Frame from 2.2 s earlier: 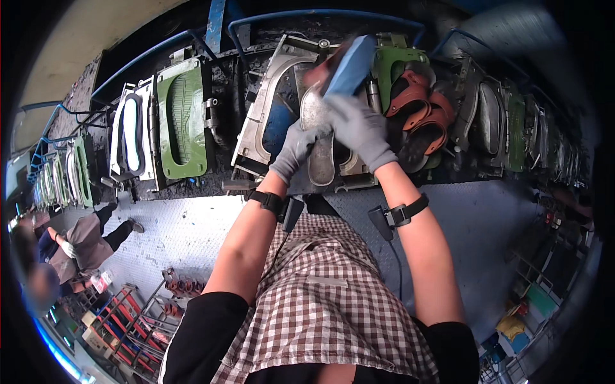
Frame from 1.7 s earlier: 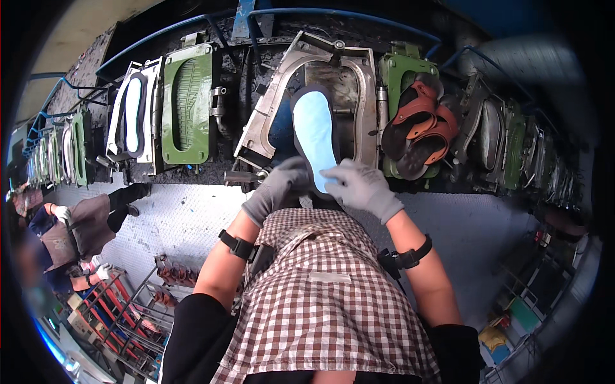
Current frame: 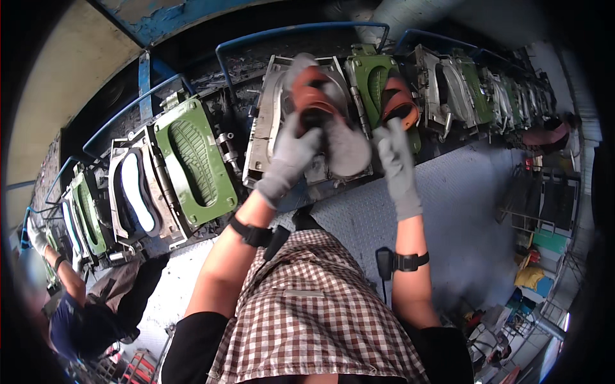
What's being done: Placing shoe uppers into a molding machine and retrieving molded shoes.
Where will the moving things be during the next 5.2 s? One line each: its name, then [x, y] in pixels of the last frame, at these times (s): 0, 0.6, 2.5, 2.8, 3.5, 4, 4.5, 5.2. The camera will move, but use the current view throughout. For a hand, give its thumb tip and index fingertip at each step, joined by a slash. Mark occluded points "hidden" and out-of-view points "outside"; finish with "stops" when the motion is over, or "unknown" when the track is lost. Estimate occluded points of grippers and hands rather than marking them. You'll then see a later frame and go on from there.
brown sandal upper with blue insole: [322, 113] [345, 70] [341, 110] stops
brown sandal upper with blue insole: [400, 104] [400, 104] [439, 90] [490, 100] [479, 84] [469, 99] [469, 108] [473, 96]
silver metal shoe last: [332, 101] [307, 132] hidden hidden hidden hidden hidden hidden
silver metal shoe last: [459, 94] [459, 94] [459, 94] [459, 94] [460, 120] [460, 124] hidden hidden
left hand: [323, 135]/[317, 118] [300, 112]/[308, 114] [414, 103]/[408, 91] [460, 112]/[443, 103] [457, 118]/[445, 110] [461, 139]/[449, 131] [457, 103]/[443, 94] [469, 121]/[450, 105]
right hand: [385, 146]/[388, 129] [356, 101]/[360, 83] [437, 129]/[440, 118] [484, 125]/[480, 123] [464, 114]/[461, 104] [459, 119]/[452, 113] [455, 115]/[452, 108] [461, 109]/[455, 94]

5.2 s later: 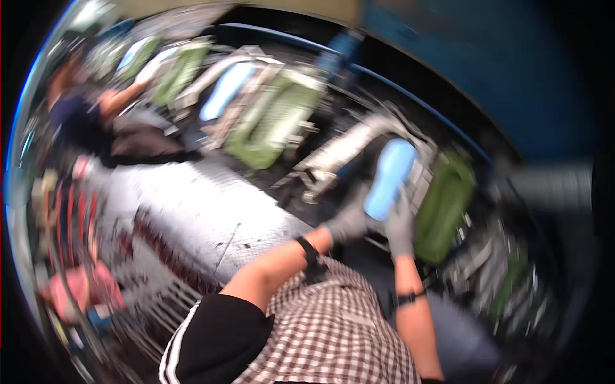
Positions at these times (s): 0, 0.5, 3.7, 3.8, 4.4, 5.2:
brown sandal upper with blue insole: hidden hidden [463, 332] [468, 334] [500, 326] [486, 283]
brown sandal upper with blue insole: hidden hidden [465, 321] [468, 329] [506, 325] [506, 325]
brown sandal upper with blue insole: hidden hidden [459, 318] [466, 320] [510, 329] [510, 329]
brown sandal upper with blue insole: hidden hidden [470, 332] [472, 340] [503, 339] [503, 339]
left hand: [381, 221]/[376, 188] [221, 318]/[220, 310] [454, 325]/[461, 309] [458, 326]/[466, 310] [490, 329]/[490, 324] [431, 230]/[430, 225]
right hand: [387, 204]/[398, 184] [284, 270]/[272, 260] [463, 332]/[467, 331] [467, 336]/[472, 334] [467, 336]/[477, 331] [477, 295]/[480, 284]

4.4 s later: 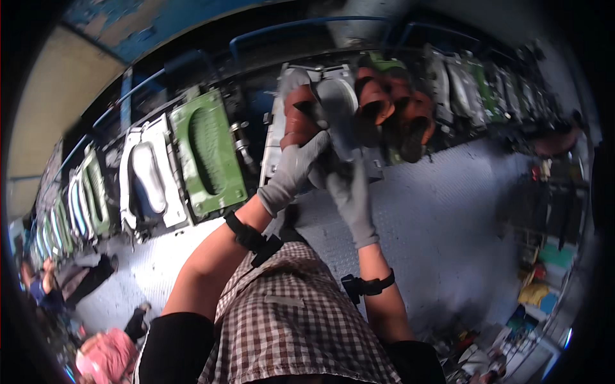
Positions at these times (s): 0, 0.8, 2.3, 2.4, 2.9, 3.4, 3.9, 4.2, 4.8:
brown sandal upper with blue insole: [304, 117] [154, 139] [150, 195] [157, 191] [159, 163] [151, 166] stops
brown sandal upper with blue insole: [373, 98] [373, 98] [373, 98] [373, 98] [373, 98] [388, 101] [380, 81] [335, 90] [339, 138]
silver metal shoe last: [148, 177] [167, 170] hidden hidden hidden hidden hidden hidden hidden
silver metal shoe last: [338, 110] [338, 110] [338, 110] [338, 110] [338, 110] [338, 110] [346, 120] [343, 147] hidden
left hand: [325, 136]/[329, 129] [152, 157]/[164, 151] [152, 194]/[150, 183] [152, 178]/[157, 169] [156, 149]/[153, 139] [185, 163]/[177, 144] [344, 121]/[346, 117] [342, 143]/[337, 136] [337, 156]/[332, 148]
right hand: [334, 177]/[351, 154] [187, 151]/[193, 134] [165, 198]/[172, 179] [176, 196]/[187, 178] [176, 163]/[177, 139] [381, 130]/[399, 138] [395, 103]/[401, 89] [344, 130]/[338, 119] [352, 148]/[349, 136]

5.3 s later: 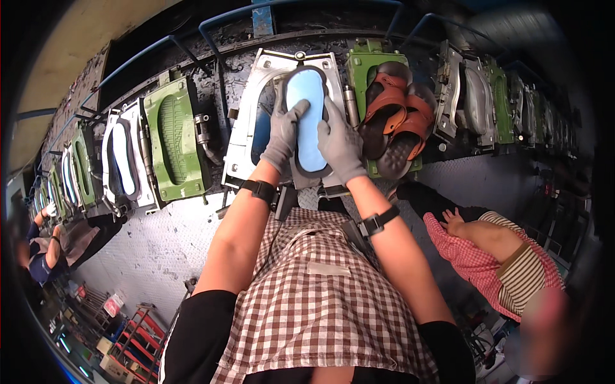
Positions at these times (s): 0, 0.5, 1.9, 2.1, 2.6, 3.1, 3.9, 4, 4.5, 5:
brown sandal upper with blue insole: [385, 108] [396, 97] [488, 79] [489, 75] [474, 89] [479, 113] [484, 102] stops
brown sandal upper with blue insole: [408, 132] [407, 127] [510, 112] [510, 112] [510, 112] [510, 112] [510, 112] [510, 112] [529, 115] [543, 103]
silver metal shoe last: [476, 99] [476, 99] [458, 122] [461, 116] [453, 125] hidden hidden hidden hidden hidden
left hand: [307, 103]/[289, 82] [367, 122]/[358, 94] [464, 118]/[458, 112] [466, 134]/[462, 128] [442, 120]/[455, 121] [462, 107]/[450, 104] [479, 90]/[456, 74] [481, 103]/[465, 83] [529, 130]/[524, 114] [525, 123]/[520, 120]
right hand: [324, 125]/[329, 102] [409, 148]/[437, 134] [480, 108]/[477, 97] [480, 103]/[477, 93] [474, 124]/[467, 118] [483, 140]/[479, 128] [485, 107]/[485, 92] [495, 115]/[494, 101] [535, 137]/[533, 133] [543, 119]/[543, 114]

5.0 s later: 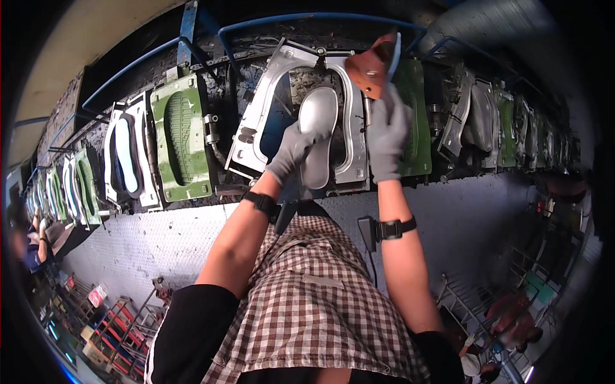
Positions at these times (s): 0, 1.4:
brown sandal upper with blue insole: [376, 67] [324, 112]
left hand: [325, 130]/[325, 126] [327, 96]/[309, 82]
right hand: [376, 108]/[383, 96] [341, 113]/[345, 86]

